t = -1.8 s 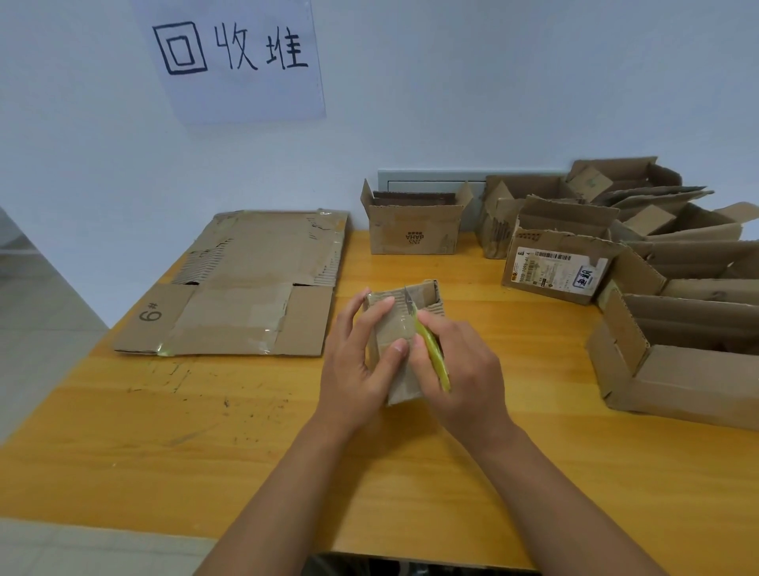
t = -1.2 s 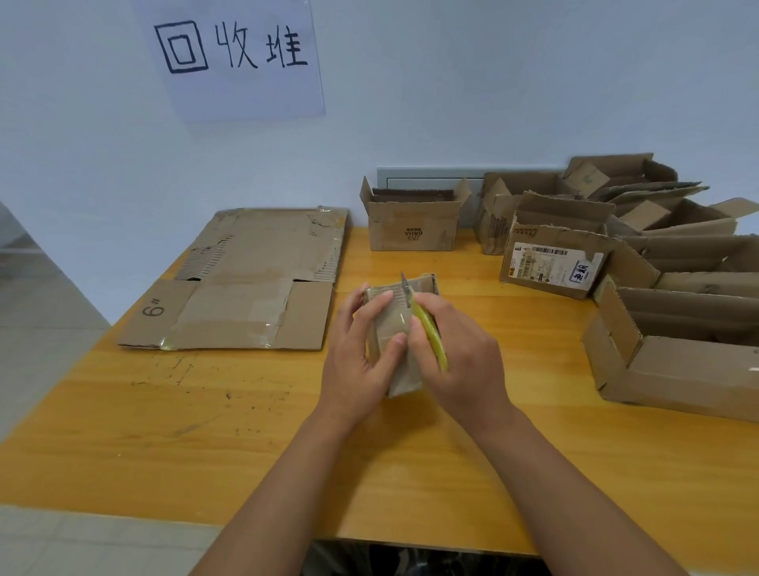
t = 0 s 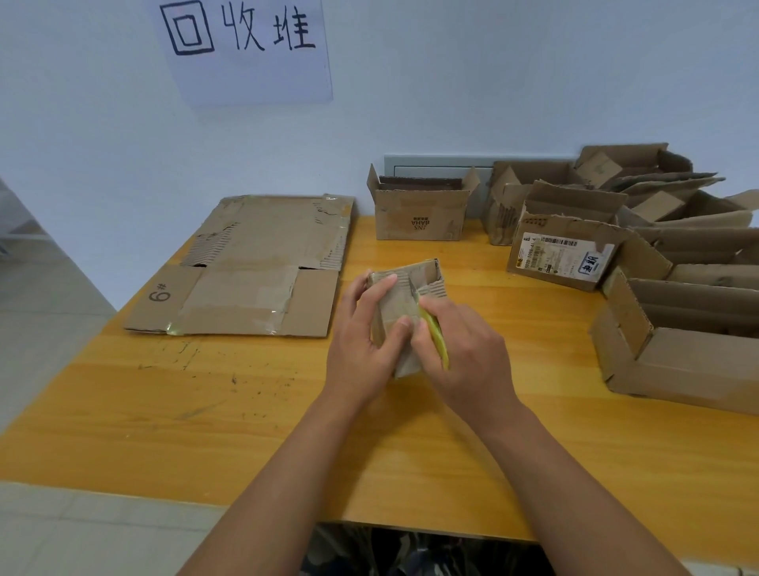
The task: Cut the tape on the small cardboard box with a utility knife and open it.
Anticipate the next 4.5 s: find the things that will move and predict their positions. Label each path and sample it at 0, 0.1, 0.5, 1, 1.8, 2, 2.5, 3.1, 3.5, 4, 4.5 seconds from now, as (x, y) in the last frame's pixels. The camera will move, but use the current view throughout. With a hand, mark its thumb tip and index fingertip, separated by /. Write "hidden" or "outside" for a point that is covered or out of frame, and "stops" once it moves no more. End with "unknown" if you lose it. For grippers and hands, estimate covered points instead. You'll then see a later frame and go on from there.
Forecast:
small cardboard box with shipping label: (406, 318) (405, 317) (403, 314) (405, 312) (410, 316) (413, 317) (409, 313) (411, 316) (428, 329) (410, 332) (409, 337)
yellow-green utility knife: (434, 334) (434, 335) (433, 338) (442, 353) (481, 403) (493, 342) (453, 296) (459, 308) (466, 286) (450, 294) (461, 319)
left hand: (406, 318)/(396, 276) (404, 316)/(395, 275) (398, 310)/(391, 272) (397, 308)/(389, 270) (398, 306)/(387, 269) (414, 319)/(390, 269) (413, 326)/(389, 270) (421, 327)/(417, 294) (426, 308)/(409, 274) (404, 301)/(378, 272) (427, 305)/(418, 274)
right hand: (423, 319)/(423, 304) (422, 319)/(422, 305) (423, 327)/(421, 313) (431, 348)/(427, 330) (467, 390)/(455, 368) (478, 332)/(476, 290) (425, 316)/(441, 277) (427, 316)/(447, 292) (441, 289)/(451, 268) (408, 339)/(438, 271) (436, 340)/(446, 302)

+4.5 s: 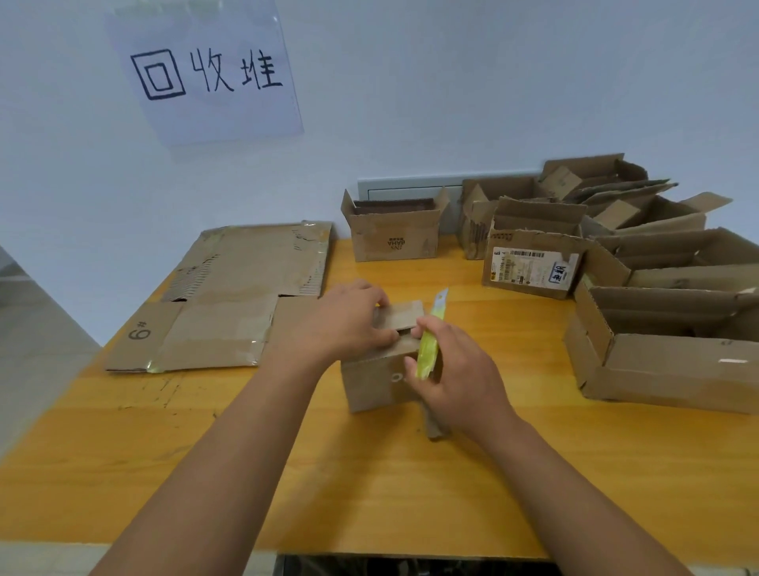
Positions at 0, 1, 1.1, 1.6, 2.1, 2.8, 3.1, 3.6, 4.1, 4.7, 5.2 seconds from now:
small cardboard box with shipping label: (383, 360) (394, 358) (393, 358) (392, 356) (391, 355) stops
yellow-green utility knife: (431, 338) (462, 311) (461, 310) (457, 295) (486, 326) (480, 325) (448, 328) (477, 354) (463, 357) (468, 354) (461, 363)
left hand: (399, 326)/(390, 297) (401, 312)/(409, 298) (400, 317)/(406, 300) (403, 320)/(411, 312) (420, 328)/(398, 333) (413, 349)/(414, 326) (418, 366)/(411, 334) (446, 372)/(408, 335) (426, 386)/(424, 324) (415, 376)/(421, 323) (417, 374)/(416, 323)
right hand: (407, 361)/(415, 323) (462, 300)/(456, 312) (459, 301)/(454, 312) (454, 288)/(449, 302) (468, 323)/(464, 314) (456, 330)/(458, 315) (439, 351)/(426, 323) (476, 357)/(460, 338) (469, 367)/(455, 346) (476, 364)/(463, 343) (462, 372)/(447, 355)

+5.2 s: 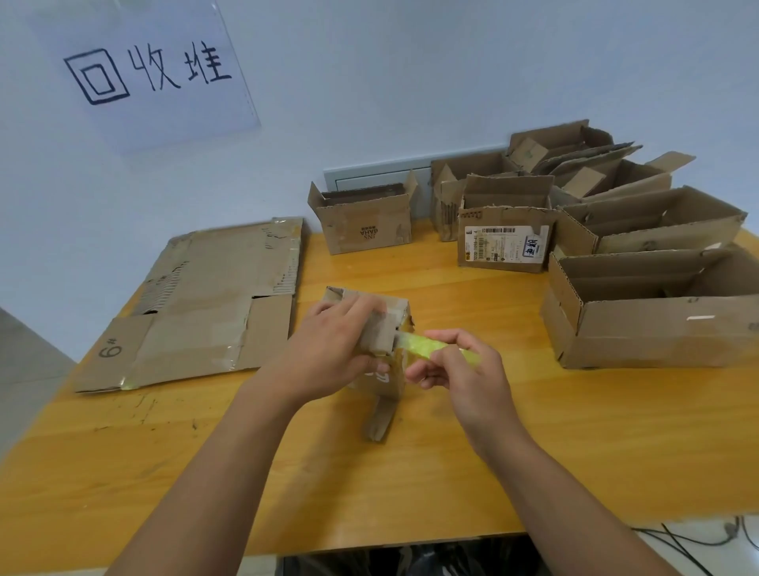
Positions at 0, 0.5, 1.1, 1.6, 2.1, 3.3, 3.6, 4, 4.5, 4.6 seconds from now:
small cardboard box with shipping label: (368, 342) (364, 341) (365, 354) (359, 358) (363, 358) (358, 354) stops
yellow-green utility knife: (433, 348) (441, 282) (401, 328) (418, 338) (467, 337) (447, 305) (448, 310) (439, 316) (430, 330) (430, 331)
left hand: (391, 364)/(386, 312) (414, 353)/(404, 321) (360, 324)/(358, 317) (360, 327)/(377, 297) (364, 317)/(382, 300) (349, 304)/(347, 308) (369, 324)/(378, 307) (399, 367)/(379, 344) (404, 368)/(372, 336) (402, 367)/(371, 334)
right hand: (435, 357)/(419, 342) (439, 289)/(434, 266) (401, 340)/(392, 307) (416, 349)/(413, 320) (447, 330)/(450, 336) (443, 294)/(439, 302) (450, 302)/(446, 310) (443, 302)/(431, 306) (430, 316)/(422, 329) (430, 315)/(423, 330)

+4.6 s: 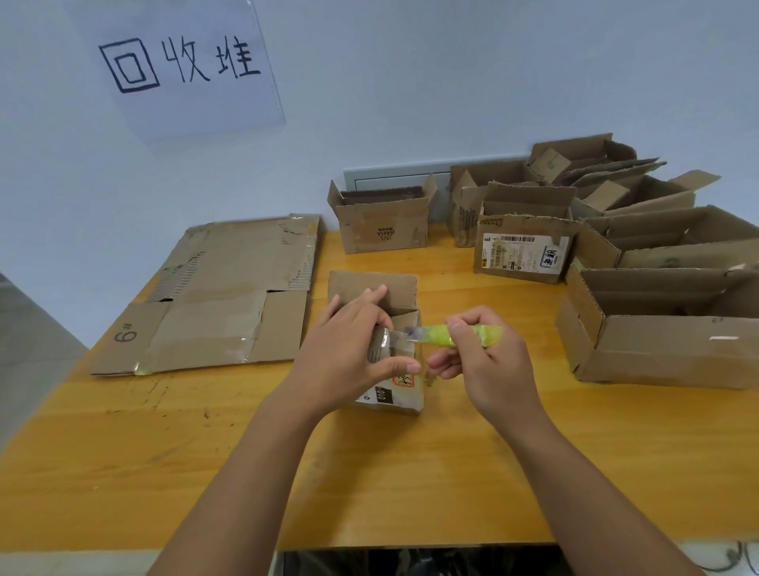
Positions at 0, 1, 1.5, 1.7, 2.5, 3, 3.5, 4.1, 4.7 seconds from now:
small cardboard box with shipping label: (377, 352) (374, 354) (365, 346) (360, 343) (334, 348) (338, 311) (345, 318) (360, 325) (364, 297)
yellow-green utility knife: (452, 335) (450, 379) (442, 387) (438, 391) (416, 414) stops
left hand: (422, 369)/(390, 334) (417, 363)/(374, 315) (381, 346)/(351, 325) (342, 326)/(325, 310) (281, 339)/(267, 336) (288, 317)/(282, 313) (311, 336)/(308, 290) (312, 341)/(317, 283) (330, 331)/(315, 311)
right hand: (452, 319)/(443, 333) (457, 389)/(437, 345) (399, 344)/(386, 326) (387, 338)/(381, 320) (354, 375)/(354, 347) (399, 323)/(393, 297) (377, 360)/(352, 319) (403, 327)/(418, 283) (404, 306)/(407, 285)

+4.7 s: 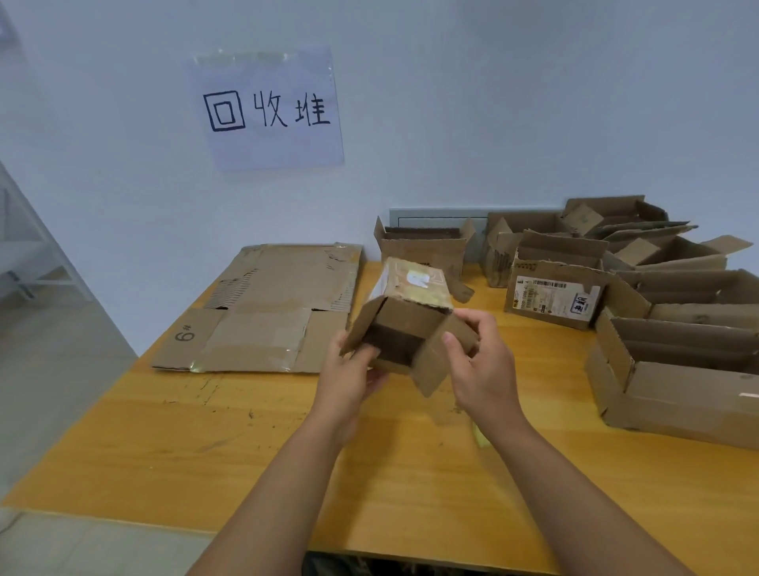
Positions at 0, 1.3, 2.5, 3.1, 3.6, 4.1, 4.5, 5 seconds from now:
small cardboard box with shipping label: (409, 321) (391, 325) (391, 297) (372, 315) (380, 351) (368, 364) (352, 362) (287, 313)
left hand: (375, 349)/(361, 329) (355, 352)/(327, 291) (349, 330)/(337, 293) (329, 321)/(328, 313) (317, 332)/(322, 323) (310, 349)/(314, 340) (311, 362)/(301, 337) (256, 336)/(250, 321)
right hand: (446, 332)/(451, 314) (420, 331)/(450, 274) (386, 317)/(412, 283) (412, 306)/(456, 265) (423, 329)/(422, 300) (406, 347)/(417, 307) (392, 356)/(401, 315) (363, 302)/(385, 284)

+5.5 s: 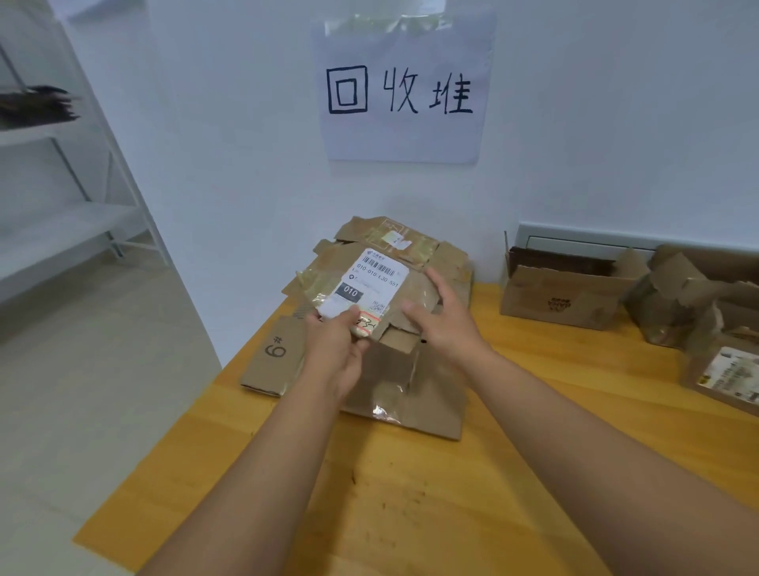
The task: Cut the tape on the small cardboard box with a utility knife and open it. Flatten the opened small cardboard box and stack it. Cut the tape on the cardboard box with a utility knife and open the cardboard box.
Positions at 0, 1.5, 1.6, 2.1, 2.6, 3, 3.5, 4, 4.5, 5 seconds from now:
small cardboard box with shipping label: (374, 283) (390, 299) (391, 298) (390, 294) (390, 287) stops
brown cardboard box with black logo: (566, 289) (566, 289) (566, 289) (566, 289) (566, 289) (566, 289) (568, 285) (580, 298) (632, 394) (652, 440)
left hand: (361, 311)/(341, 300) (399, 319)/(384, 298) (400, 320)/(384, 299) (405, 319)/(385, 298) (465, 318)/(449, 299) (539, 335)/(523, 304) (542, 329)/(532, 307) (541, 342)/(536, 300) (578, 413)/(559, 321) (619, 434)/(588, 339)
right hand: (403, 303)/(424, 266) (399, 303)/(400, 285) (400, 302)/(400, 285) (416, 304)/(417, 282) (511, 327)/(512, 296) (604, 348)/(614, 315) (591, 332)/(596, 309) (598, 334)/(623, 305) (683, 446)/(704, 390) (722, 487)/(689, 434)

